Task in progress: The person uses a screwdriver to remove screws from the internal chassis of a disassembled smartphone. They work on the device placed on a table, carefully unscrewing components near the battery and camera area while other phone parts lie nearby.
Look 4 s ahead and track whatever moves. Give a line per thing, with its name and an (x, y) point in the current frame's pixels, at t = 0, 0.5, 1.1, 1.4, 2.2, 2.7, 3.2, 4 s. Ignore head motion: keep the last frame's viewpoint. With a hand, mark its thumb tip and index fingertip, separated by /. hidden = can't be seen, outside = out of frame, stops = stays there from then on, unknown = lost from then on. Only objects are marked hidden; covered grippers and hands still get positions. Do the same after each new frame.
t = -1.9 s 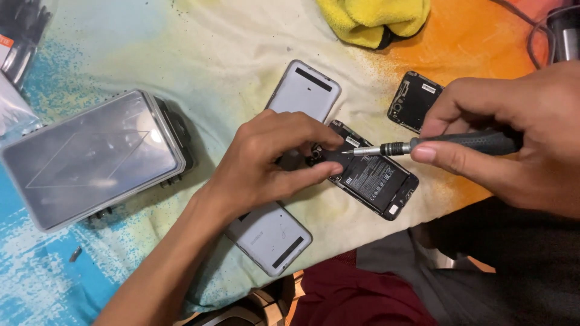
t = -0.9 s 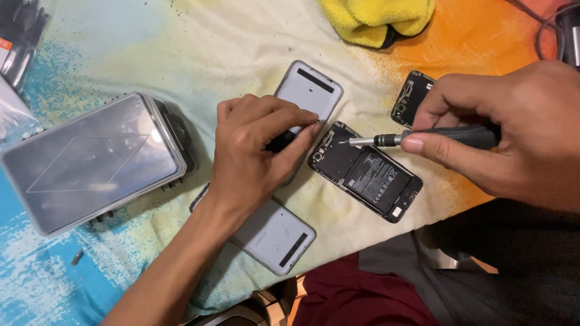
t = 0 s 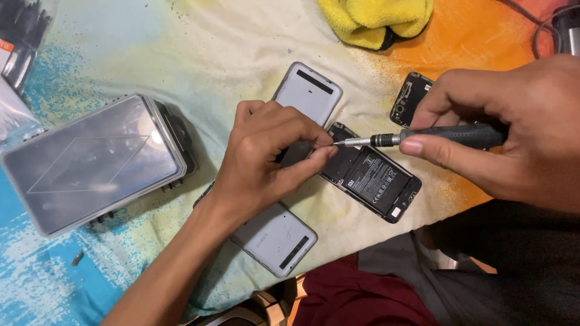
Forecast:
left hand: (332, 150)/(326, 151) (335, 153)/(325, 155) (334, 159)/(323, 161) (337, 160)/(325, 154) (337, 162)/(328, 161) stops
right hand: (401, 144)/(420, 135) (395, 151)/(415, 139) (386, 156)/(406, 147) stops

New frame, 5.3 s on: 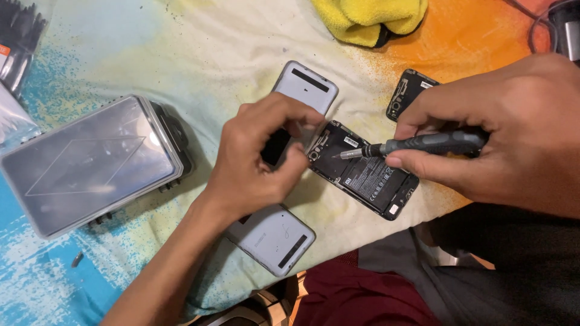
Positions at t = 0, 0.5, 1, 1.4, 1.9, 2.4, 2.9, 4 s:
gray and black precision screwdriver: (410, 146) (375, 154) (366, 155) (360, 158) (337, 162) (328, 163) (320, 161) (334, 154)
light gray phone back cover: (292, 117) (277, 108) stops
left hand: (299, 143)/(317, 127) (247, 94)/(274, 90) (233, 87)/(262, 84) (236, 87)/(264, 87) stops
right hand: (385, 156)/(404, 141) (370, 166)/(364, 148) (364, 167)/(358, 152) (359, 168)/(351, 151) (357, 174)/(358, 156) (365, 160)/(365, 165) (369, 158)/(351, 161) (332, 174)/(368, 151)

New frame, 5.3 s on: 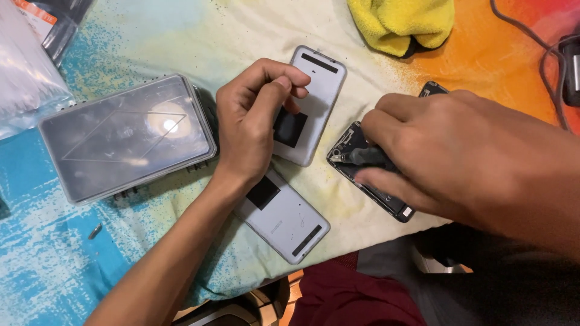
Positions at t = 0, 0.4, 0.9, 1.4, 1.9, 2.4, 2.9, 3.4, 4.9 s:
gray and black precision screwdriver: (367, 157) (366, 156) (360, 160) (384, 149) (391, 150) (382, 151) (362, 157) (361, 157) (465, 131)
left hand: (283, 79)/(306, 85) (283, 79)/(307, 85) (284, 80)/(308, 86) (299, 88)/(309, 64) (302, 105)/(317, 80) (307, 98)/(311, 87) (306, 100)/(314, 87) (309, 100)/(312, 85) (319, 103)/(321, 104)
right hand: (364, 176)/(385, 148) (362, 172)/(382, 149) (355, 176)/(382, 151) (373, 167)/(404, 143) (387, 168)/(407, 140) (379, 169)/(397, 142) (369, 166)/(396, 155) (360, 174)/(381, 150) (428, 144)/(462, 127)

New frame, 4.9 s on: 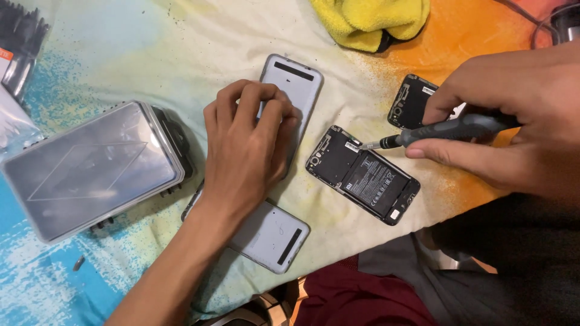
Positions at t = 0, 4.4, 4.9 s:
gray and black precision screwdriver: (440, 133) (425, 132) (421, 131)
left hand: (286, 114)/(287, 115) (278, 107)/(286, 103) (278, 107)/(286, 103)
right hand: (402, 149)/(436, 129) (400, 134)/(416, 128) (396, 133)/(408, 126)

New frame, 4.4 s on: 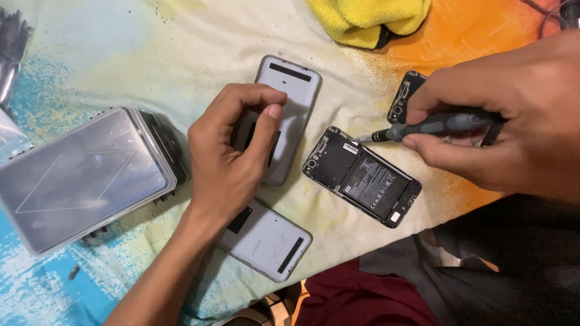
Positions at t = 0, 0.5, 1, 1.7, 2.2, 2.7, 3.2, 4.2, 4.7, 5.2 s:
gray and black precision screwdriver: (426, 128) (422, 127) (408, 139) (390, 134) (396, 144) (400, 148) (402, 144) (392, 143) (388, 147) (387, 148)
left hand: (272, 105)/(280, 100) (272, 105)/(280, 100) (275, 104)/(283, 100) (276, 104)/(283, 99) (253, 89)/(264, 83) (225, 84)/(246, 99) (228, 83)/(246, 104) (229, 82)/(250, 101) stops
right hand: (400, 130)/(417, 124) (396, 130)/(409, 122) (425, 145)/(406, 130) (395, 153)/(401, 127) (409, 171)/(405, 132) (396, 166)/(423, 150) (392, 160)/(438, 151) (382, 156)/(432, 150) (373, 167)/(441, 161) (400, 168)/(416, 138)

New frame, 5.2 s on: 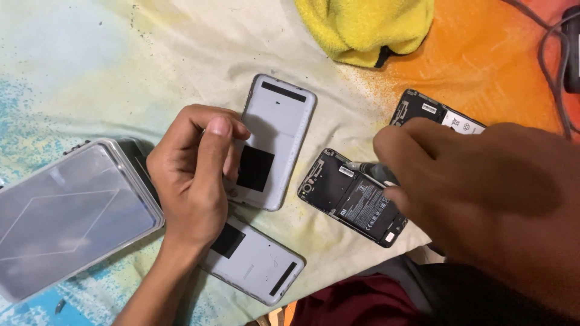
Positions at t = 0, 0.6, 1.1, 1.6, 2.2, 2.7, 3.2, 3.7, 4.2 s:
gray and black precision screwdriver: (381, 172) (381, 167) (372, 174) (377, 174) (568, 177) (576, 195) (538, 182) (504, 165) (497, 164)
left hand: (218, 118)/(240, 136) (221, 121)/(241, 136) (223, 120)/(244, 136) (229, 124)/(249, 139) (342, 193)/(325, 190) (370, 167)/(337, 177) (396, 215)/(397, 167) (407, 215)/(400, 157) (409, 213)/(401, 147)
right hand: (393, 193)/(410, 164) (371, 188)/(437, 182) (387, 192)/(414, 183) (378, 196)/(424, 186) (564, 190)/(556, 178) outside/(562, 189) (561, 195)/(524, 182) (531, 181)/(500, 163) (515, 177)/(489, 161)

